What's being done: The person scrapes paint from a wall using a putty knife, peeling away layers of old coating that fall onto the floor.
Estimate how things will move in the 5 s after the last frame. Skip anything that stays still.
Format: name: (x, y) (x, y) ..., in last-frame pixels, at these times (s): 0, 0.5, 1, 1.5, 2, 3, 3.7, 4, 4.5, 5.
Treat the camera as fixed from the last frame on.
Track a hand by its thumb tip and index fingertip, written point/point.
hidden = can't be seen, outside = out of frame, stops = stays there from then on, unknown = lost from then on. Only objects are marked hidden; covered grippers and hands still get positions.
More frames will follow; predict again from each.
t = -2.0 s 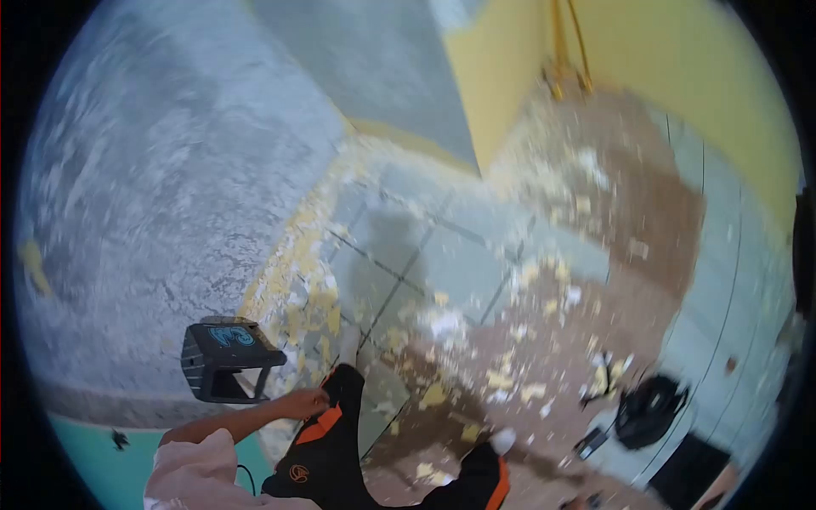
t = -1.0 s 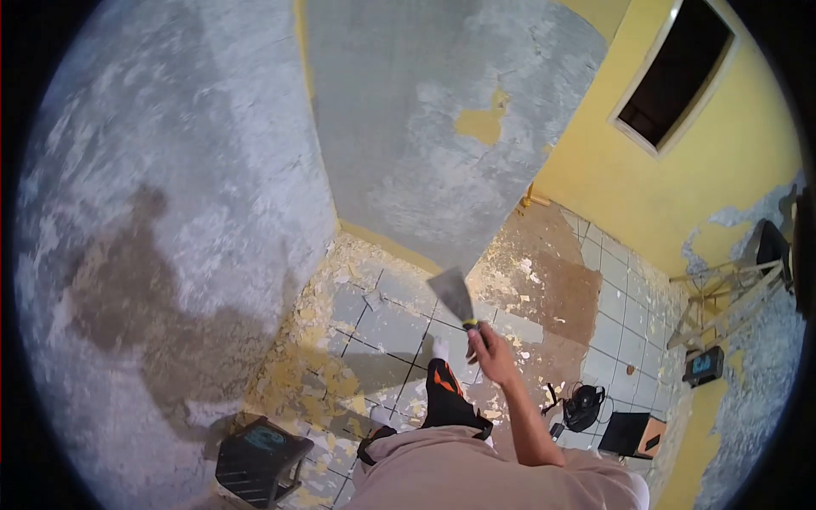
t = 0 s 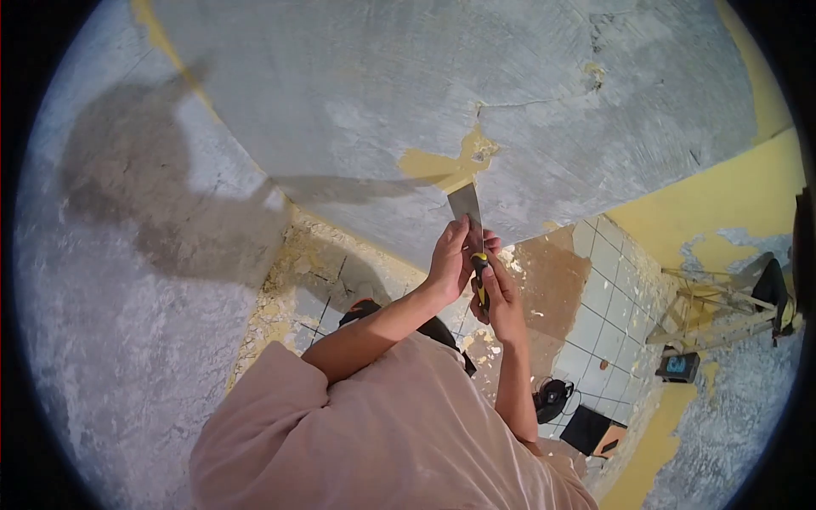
putty knife with black and yellow handle: (477, 250) (494, 261) (477, 241) (476, 251) (487, 251) (493, 262) (497, 273) (525, 326) (500, 270) (502, 249)
left hand: (462, 217)/(475, 226) (416, 286)/(412, 283) (337, 429)/(328, 426) (321, 394)/(314, 387) (321, 403)/(317, 397) (323, 413)/(314, 383) (322, 417)/(312, 389) (323, 413)/(314, 392) (320, 404)/(312, 396) (471, 207)/(482, 218)
right hand: (489, 270)/(483, 248) (504, 271)/(493, 256) (490, 256)/(480, 240) (489, 267)/(480, 250) (496, 268)/(490, 251) (503, 279)/(497, 260) (509, 291)/(503, 269) (521, 343)/(521, 334) (504, 290)/(505, 272) (513, 261)/(497, 267)

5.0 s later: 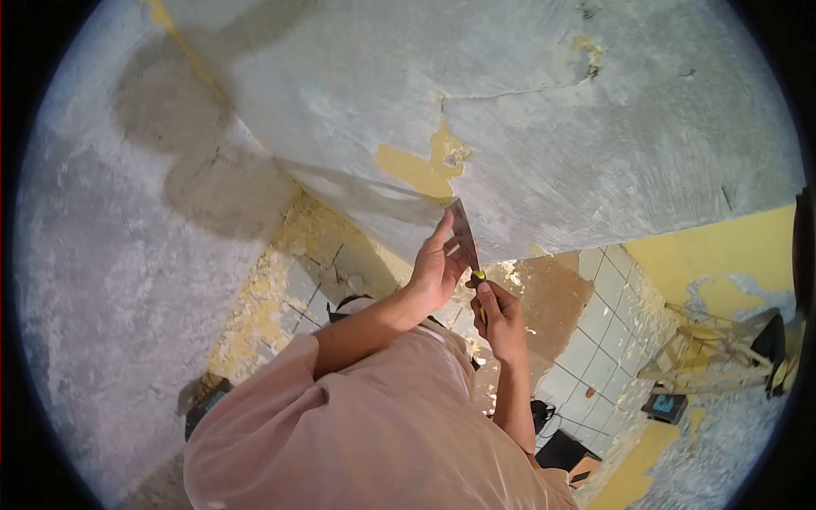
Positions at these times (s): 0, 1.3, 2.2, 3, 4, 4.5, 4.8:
putty knife with black and yellow handle: (476, 268) (480, 277) (471, 267) (477, 268) (496, 274) (493, 268) (491, 246)
left hand: (446, 216)/(460, 229) (455, 218)/(470, 239) (444, 208)/(461, 231) (449, 196)/(465, 228) (473, 206)/(485, 228) (468, 204)/(485, 226) (465, 201)/(486, 222)
right hand: (484, 284)/(467, 287) (487, 283)/(472, 298) (479, 282)/(467, 294) (483, 278)/(467, 287) (503, 304)/(503, 270) (499, 298)/(503, 266) (510, 298)/(510, 265)

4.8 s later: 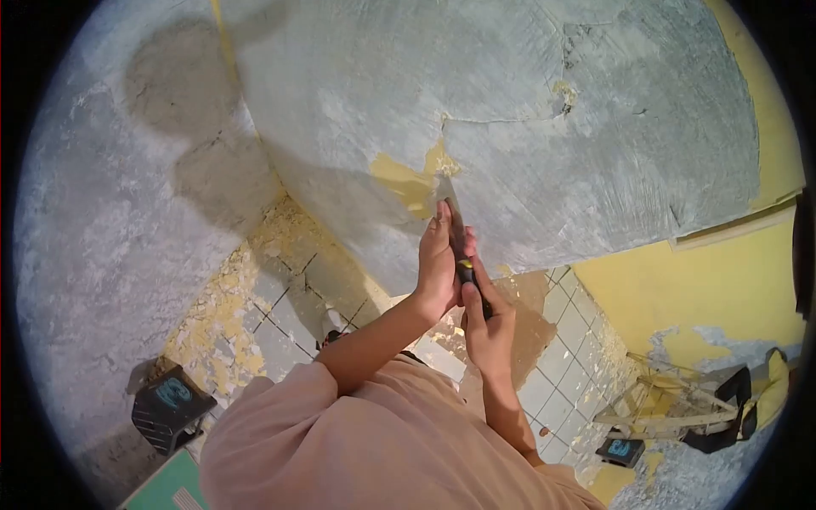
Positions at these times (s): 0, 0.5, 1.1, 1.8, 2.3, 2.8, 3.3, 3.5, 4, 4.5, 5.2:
putty knife with black and yellow handle: (463, 258) (451, 264) (447, 278) (438, 289) (438, 276) (440, 291) (430, 306) (422, 270) (419, 260) (414, 259) (412, 246)
left hand: (445, 214)/(461, 236) (428, 216)/(444, 231) (431, 223)/(447, 243) (426, 249)/(438, 266) (420, 235)/(437, 255) (417, 232)/(435, 254) (421, 247)/(432, 267) (411, 229)/(425, 253) (407, 217)/(424, 243) (397, 201)/(419, 225) (403, 200)/(417, 227)
right hand: (475, 306)/(478, 277) (461, 299)/(462, 270) (454, 310)/(459, 280) (443, 321)/(448, 296) (444, 309)/(446, 281) (441, 307)/(445, 280) (434, 321)/(440, 297) (430, 303)/(435, 279) (428, 294)/(434, 270) (418, 281)/(425, 253) (412, 283)/(424, 258)

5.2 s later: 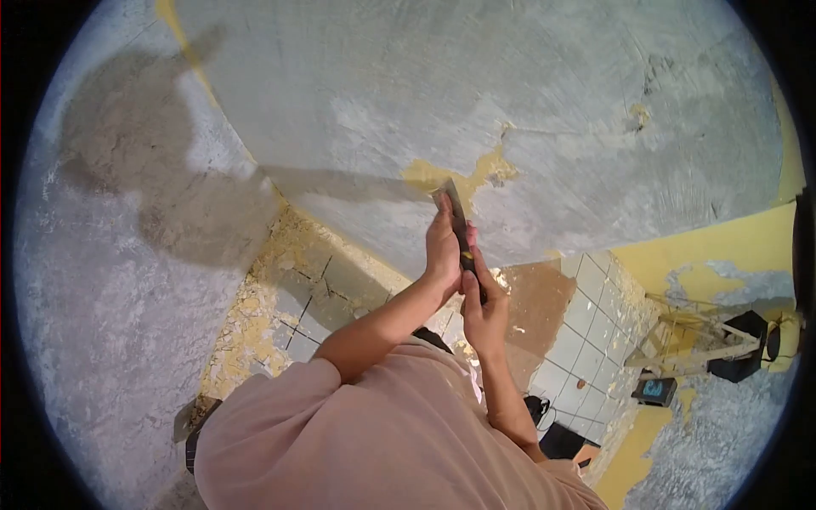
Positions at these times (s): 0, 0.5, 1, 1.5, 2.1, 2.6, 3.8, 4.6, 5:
putty knife with black and yellow handle: (464, 249) (465, 253) (473, 255) (480, 293) (489, 266) (489, 283) (469, 252) (467, 247) (451, 249)
left hand: (444, 204)/(464, 228) (446, 205)/(466, 223) (451, 209)/(470, 228) (458, 236)/(473, 257) (465, 214)/(481, 236) (468, 222)/(478, 243) (445, 204)/(467, 215) (435, 192)/(458, 214) (422, 194)/(449, 213)
right hand: (472, 285)/(477, 258) (474, 289)/(476, 261) (482, 291)/(482, 264) (489, 319)/(488, 293) (499, 288)/(498, 259) (498, 293)/(496, 264) (483, 282)/(481, 254) (476, 275)/(473, 250) (466, 273)/(464, 245)

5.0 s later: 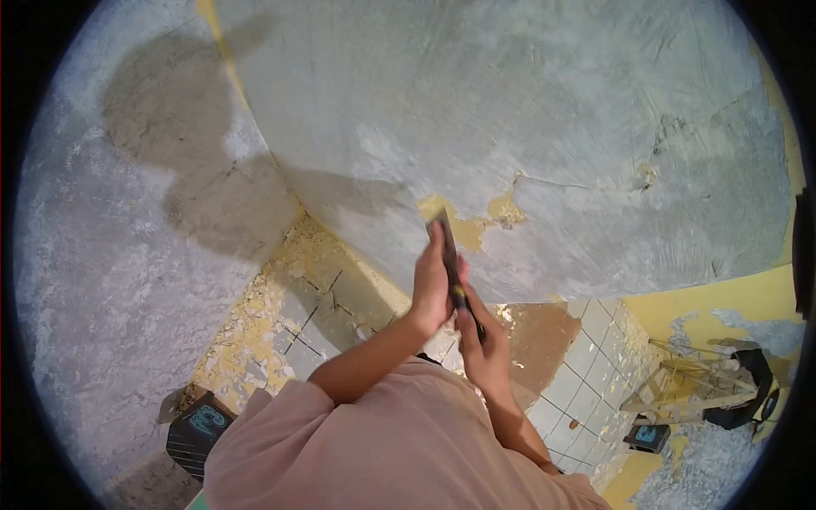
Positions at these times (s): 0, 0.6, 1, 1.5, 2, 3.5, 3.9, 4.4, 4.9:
putty knife with black and yellow handle: (455, 283) (459, 301) (458, 278) (456, 284) (458, 286) (493, 289) (504, 317) (504, 330) (488, 295)
left hand: (433, 227)/(458, 247) (437, 231)/(459, 254) (433, 222)/(455, 249) (431, 219)/(452, 245) (429, 217)/(454, 246) (467, 253)/(486, 271) (478, 272)/(494, 292) (478, 278)/(495, 293) (466, 252)/(485, 272)
right hand: (467, 307)/(468, 281) (466, 323)/(467, 297) (463, 303)/(465, 278) (460, 306)/(460, 281) (460, 303)/(462, 280) (514, 322)/(501, 293) (512, 339)/(505, 310) (509, 338)/(500, 309) (501, 325)/(496, 293)

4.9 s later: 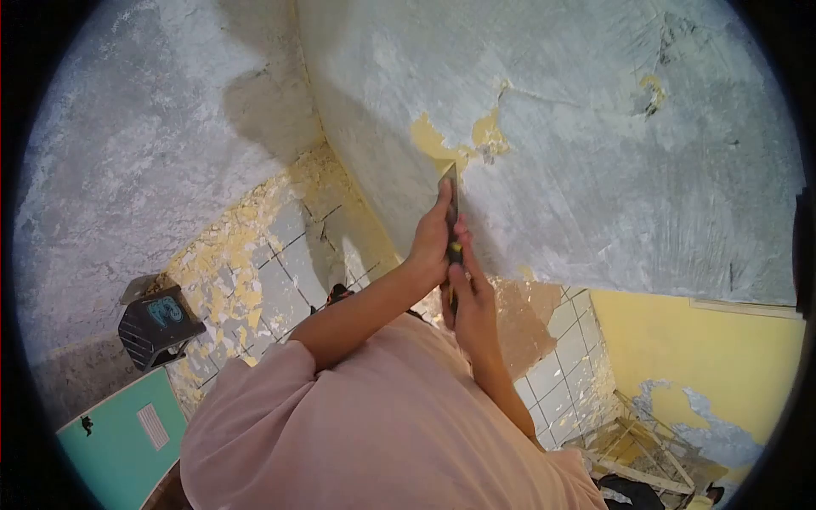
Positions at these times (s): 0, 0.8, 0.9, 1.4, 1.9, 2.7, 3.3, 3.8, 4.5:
putty knife with black and yellow handle: (454, 241) (456, 253) (466, 260) (451, 255) (455, 232) (460, 236) (451, 224) (455, 232) (427, 235)
left hand: (445, 186)/(460, 217) (447, 190)/(459, 224) (450, 191)/(462, 224) (442, 182)/(455, 221) (448, 178)/(461, 209) (457, 173)/(473, 196) (445, 169)/(454, 205) (448, 175)/(458, 210) (421, 174)/(430, 203)
right hand: (456, 278)/(463, 242) (461, 277)/(465, 244) (463, 279)/(468, 246) (453, 282)/(457, 240) (459, 273)/(466, 236) (466, 277)/(473, 237) (456, 269)/(461, 231) (458, 265)/(466, 229) (432, 251)/(437, 225)

